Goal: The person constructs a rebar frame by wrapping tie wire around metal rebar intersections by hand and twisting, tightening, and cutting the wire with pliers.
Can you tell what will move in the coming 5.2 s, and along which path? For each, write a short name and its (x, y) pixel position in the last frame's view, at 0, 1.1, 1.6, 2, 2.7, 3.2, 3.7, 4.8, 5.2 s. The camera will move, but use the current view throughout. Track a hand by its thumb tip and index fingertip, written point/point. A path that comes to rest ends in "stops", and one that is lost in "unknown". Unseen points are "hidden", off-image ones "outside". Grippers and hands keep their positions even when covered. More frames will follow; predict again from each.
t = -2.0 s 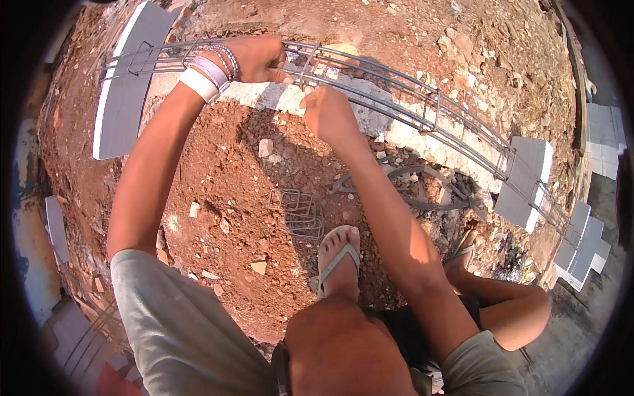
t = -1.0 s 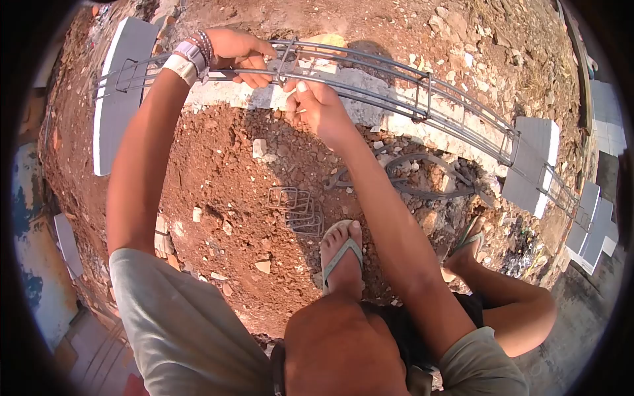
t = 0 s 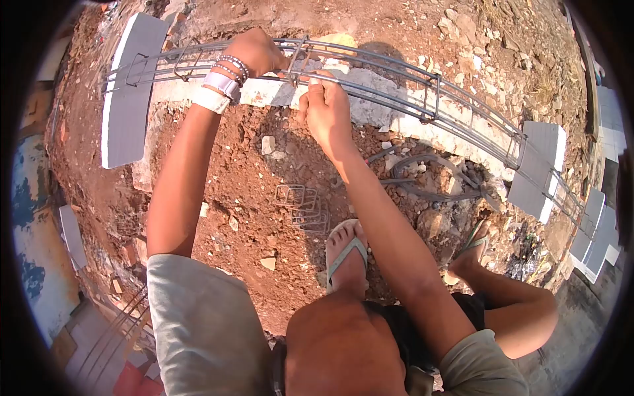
left hand: (281, 63)/(272, 61) (293, 81)/(285, 64) (293, 75)/(287, 62) (290, 68)/(284, 63) (293, 71)/(285, 69) (291, 65)/(285, 64) (291, 90)/(285, 70) (272, 63)/(281, 53) (285, 69)/(266, 83)
right hand: (310, 81)/(301, 84) (299, 74)/(295, 65) (298, 80)/(291, 74) (301, 92)/(299, 96) (306, 116)/(305, 109) (297, 80)/(303, 83) (301, 57)/(300, 52) (283, 45)/(289, 27) (379, 181)/(370, 159)

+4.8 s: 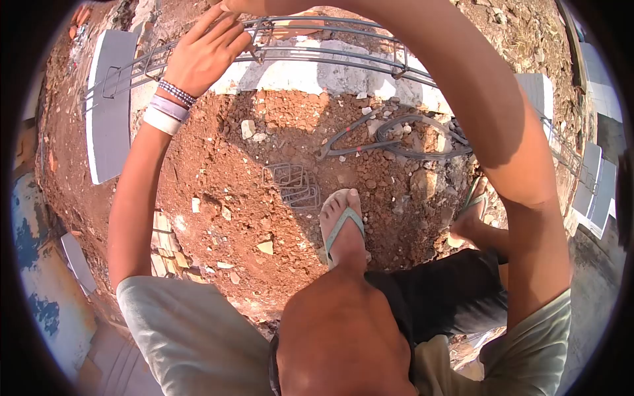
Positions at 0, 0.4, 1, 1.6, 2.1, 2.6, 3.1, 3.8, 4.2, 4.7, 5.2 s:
long metal pliers with red bands: (359, 140) (352, 141) (356, 138) (305, 112) (299, 118) (243, 137) (270, 133) (258, 136) (249, 126) stops
short piece of thin tie wire: (254, 48) (248, 51) (249, 61) (247, 59) (241, 63) (231, 69) (232, 64) (240, 60) (236, 58) (237, 59) (226, 62)
left hand: (232, 43)/(239, 32) (245, 46)/(230, 63) (236, 68)/(247, 67) (253, 64)/(261, 72) (251, 68)/(260, 78) (211, 133)/(247, 127) (234, 71)/(228, 67) (237, 63)/(236, 78) (232, 60)/(230, 72) stops
right hand: (226, 15)/(231, 1) (364, 146)/(351, 125) (357, 148)/(350, 130) (310, 139)/(301, 123) (295, 152)/(288, 128) (247, 165)/(238, 139) (265, 167)/(258, 137) (263, 174)/(260, 127) (261, 160)/(253, 128) (257, 159)/(249, 128) (244, 146)/(238, 119)

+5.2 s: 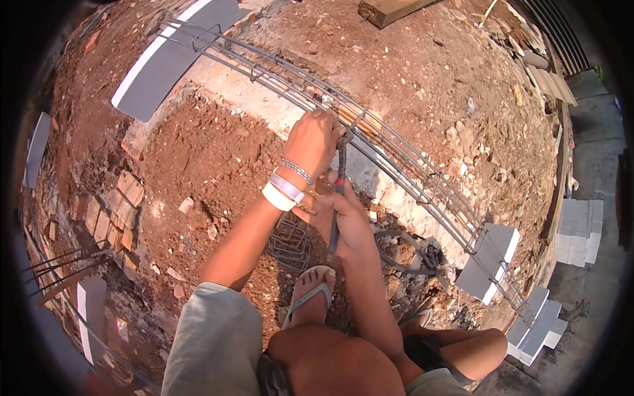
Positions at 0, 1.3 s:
long metal pliers with red bands: (333, 185) (346, 187)
short piece of thin tie wire: (348, 133) (361, 126)
left hand: (340, 132)/(330, 134) (347, 142)/(343, 158)
right hand: (321, 200)/(325, 176) (339, 196)/(335, 207)

